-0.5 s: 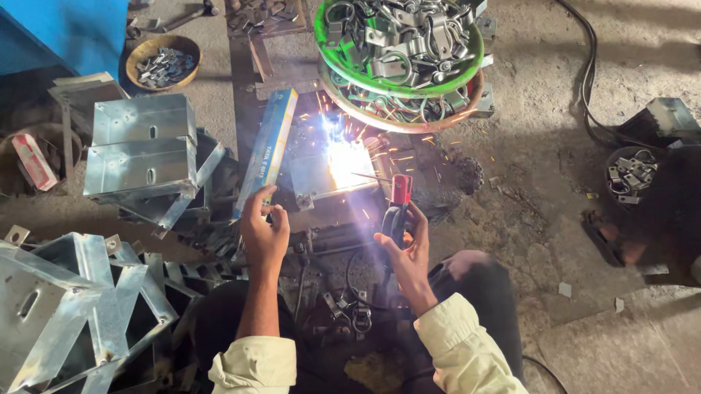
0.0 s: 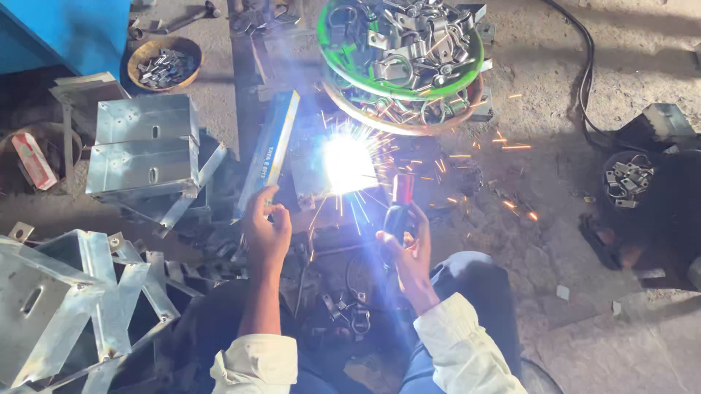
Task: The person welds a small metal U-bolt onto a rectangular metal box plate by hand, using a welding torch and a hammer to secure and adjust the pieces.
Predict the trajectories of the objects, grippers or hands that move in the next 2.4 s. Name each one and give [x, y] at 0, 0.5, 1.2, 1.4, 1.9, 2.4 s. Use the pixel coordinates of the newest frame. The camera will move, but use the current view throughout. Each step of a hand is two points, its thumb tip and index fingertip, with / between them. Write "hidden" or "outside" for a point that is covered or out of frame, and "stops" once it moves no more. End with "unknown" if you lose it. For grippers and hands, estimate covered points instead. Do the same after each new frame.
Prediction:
red and black welding electrode holder: [398, 212] [388, 221] [330, 239] [329, 237] [336, 232] [337, 232]
left hand: [280, 206]/[274, 187] [269, 209]/[260, 190] [258, 209]/[246, 192] [255, 210]/[243, 193] [249, 211]/[238, 194] [247, 211]/[236, 194]
right hand: [383, 236]/[412, 202] [365, 262]/[403, 211] [343, 275]/[331, 237] [340, 273]/[331, 235] [339, 271]/[340, 224] [339, 270]/[340, 226]

